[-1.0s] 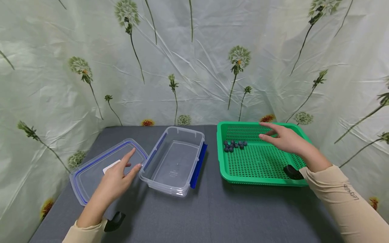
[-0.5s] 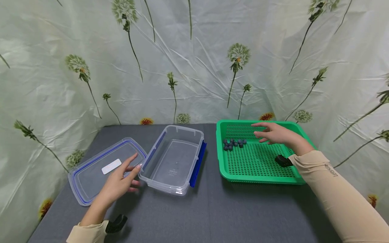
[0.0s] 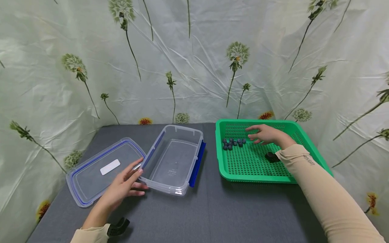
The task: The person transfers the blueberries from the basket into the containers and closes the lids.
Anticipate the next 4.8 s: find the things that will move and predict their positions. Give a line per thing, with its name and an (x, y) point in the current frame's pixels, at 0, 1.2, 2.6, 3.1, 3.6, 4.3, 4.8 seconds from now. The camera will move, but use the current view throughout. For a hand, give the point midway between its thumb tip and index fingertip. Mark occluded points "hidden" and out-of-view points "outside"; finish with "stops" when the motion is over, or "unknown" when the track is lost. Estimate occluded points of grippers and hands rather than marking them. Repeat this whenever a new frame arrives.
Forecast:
blueberry: (244, 141) (245, 143) (247, 131) (239, 127) (226, 124) (214, 125) (204, 125)
right hand: (247, 134) (244, 144) (246, 132) (238, 128) (226, 125) (213, 125) (203, 126)

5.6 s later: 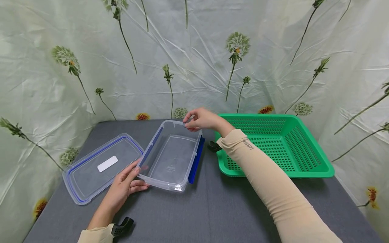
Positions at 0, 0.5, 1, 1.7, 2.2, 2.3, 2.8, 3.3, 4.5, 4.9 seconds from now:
blueberry: (184, 124) (176, 126) (168, 147) stops
right hand: (182, 125) (174, 128) (171, 127) (186, 119) (197, 116) (200, 115) (212, 116) (227, 121) (239, 138) (238, 141)

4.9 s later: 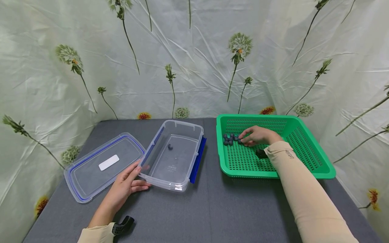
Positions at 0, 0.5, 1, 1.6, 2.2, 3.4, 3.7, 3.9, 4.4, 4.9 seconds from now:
blueberry: (240, 140) (239, 140) (239, 141) (238, 134) (233, 125) (195, 123) (188, 127) (185, 129) (164, 143) (164, 143)
right hand: (239, 141) (238, 142) (237, 143) (238, 135) (234, 125) (197, 123) (191, 125) (187, 127) (182, 128) (185, 128)

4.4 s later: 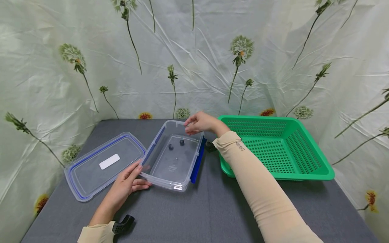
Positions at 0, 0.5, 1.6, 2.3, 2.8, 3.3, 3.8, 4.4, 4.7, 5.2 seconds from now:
right hand: (183, 128) (187, 128) (202, 123) (215, 122) (228, 125) (236, 133) (238, 138) stops

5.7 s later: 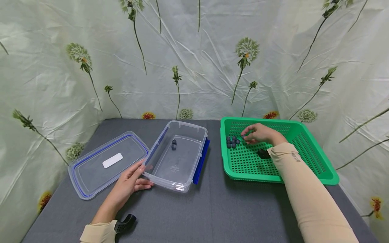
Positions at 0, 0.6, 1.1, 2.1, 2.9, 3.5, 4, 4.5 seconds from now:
blueberry: (243, 137) (238, 131) (232, 128) (218, 124) (202, 125) (193, 129) (183, 138) (183, 138)
right hand: (242, 138) (237, 132) (230, 129) (217, 125) (201, 126) (191, 130) (186, 130) (194, 127)

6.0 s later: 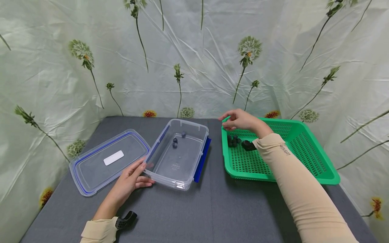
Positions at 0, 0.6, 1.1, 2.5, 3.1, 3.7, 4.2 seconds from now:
right hand: (220, 123) (229, 126) (234, 133) (237, 141) (238, 141) (241, 138) (238, 134)

